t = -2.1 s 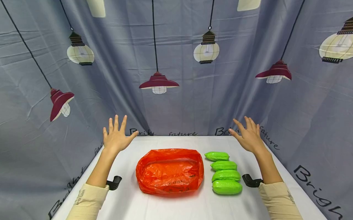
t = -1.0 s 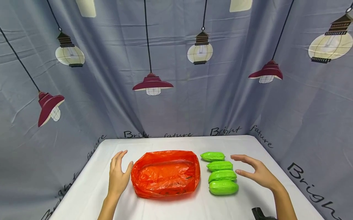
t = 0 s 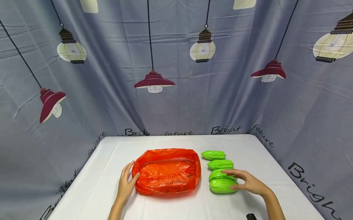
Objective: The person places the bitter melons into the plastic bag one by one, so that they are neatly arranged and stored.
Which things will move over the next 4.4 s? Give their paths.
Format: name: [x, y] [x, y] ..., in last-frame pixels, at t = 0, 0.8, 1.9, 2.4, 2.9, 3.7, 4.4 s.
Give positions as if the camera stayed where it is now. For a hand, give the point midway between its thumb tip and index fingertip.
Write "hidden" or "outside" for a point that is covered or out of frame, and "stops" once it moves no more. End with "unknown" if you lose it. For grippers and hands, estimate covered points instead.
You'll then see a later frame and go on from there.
green bitter melon: [223, 186] [223, 186] [224, 190] [225, 190] [222, 189] [210, 171] [195, 164]
right hand: [231, 180] [229, 189] [227, 193] [227, 193] [225, 190] [213, 171] [197, 163]

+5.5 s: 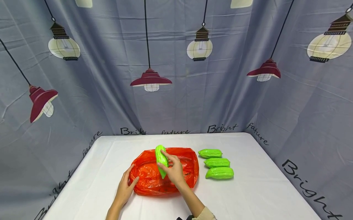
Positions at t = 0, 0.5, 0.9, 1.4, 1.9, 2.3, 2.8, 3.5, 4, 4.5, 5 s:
green bitter melon: [162, 161] [152, 166] [149, 171] [143, 173] stops
right hand: [162, 157] [151, 162] [149, 167] [143, 169] [143, 170] [143, 170] [144, 168] [161, 153] [195, 139] [217, 147] [223, 159]

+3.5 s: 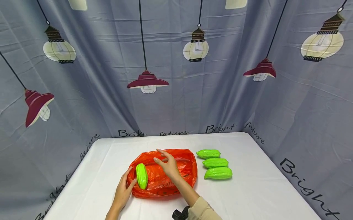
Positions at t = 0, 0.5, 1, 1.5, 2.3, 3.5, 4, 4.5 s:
green bitter melon: [218, 174] [218, 174] [218, 174] [218, 174] [218, 174] [219, 180] [217, 183] [212, 176]
right hand: [159, 155] [193, 140] [214, 147] [221, 159] [221, 169] [221, 179] [218, 180] [216, 173]

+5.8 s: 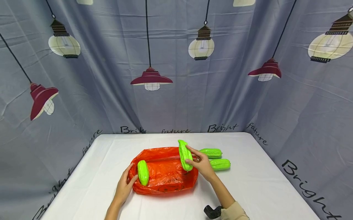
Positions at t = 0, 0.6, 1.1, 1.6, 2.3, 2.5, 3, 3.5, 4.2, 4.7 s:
green bitter melon: [185, 156] [168, 159] [156, 166] [154, 170] stops
right hand: [190, 154] [171, 157] [158, 165] [155, 169] [154, 170] [154, 170] [155, 170] [155, 170] [162, 165] [186, 153]

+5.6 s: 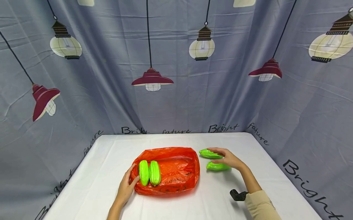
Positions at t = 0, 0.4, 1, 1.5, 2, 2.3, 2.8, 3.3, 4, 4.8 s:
green bitter melon: [219, 166] [219, 166] [218, 164] [218, 164] [218, 164] [218, 165] [220, 165] [218, 163] [208, 154] [190, 153]
right hand: [214, 156] [218, 161] [220, 165] [223, 166] [224, 167] [224, 167] [224, 166] [222, 162] [212, 154] [194, 152]

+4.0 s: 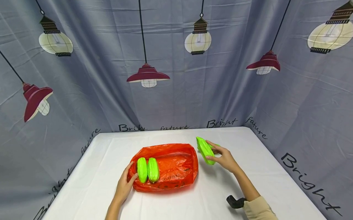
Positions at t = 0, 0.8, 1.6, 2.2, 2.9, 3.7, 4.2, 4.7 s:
green bitter melon: [206, 150] [187, 150] [171, 159] [167, 164] [164, 167] stops
right hand: [210, 150] [191, 148] [174, 157] [169, 161] [166, 164] [165, 164] [167, 163] [171, 160]

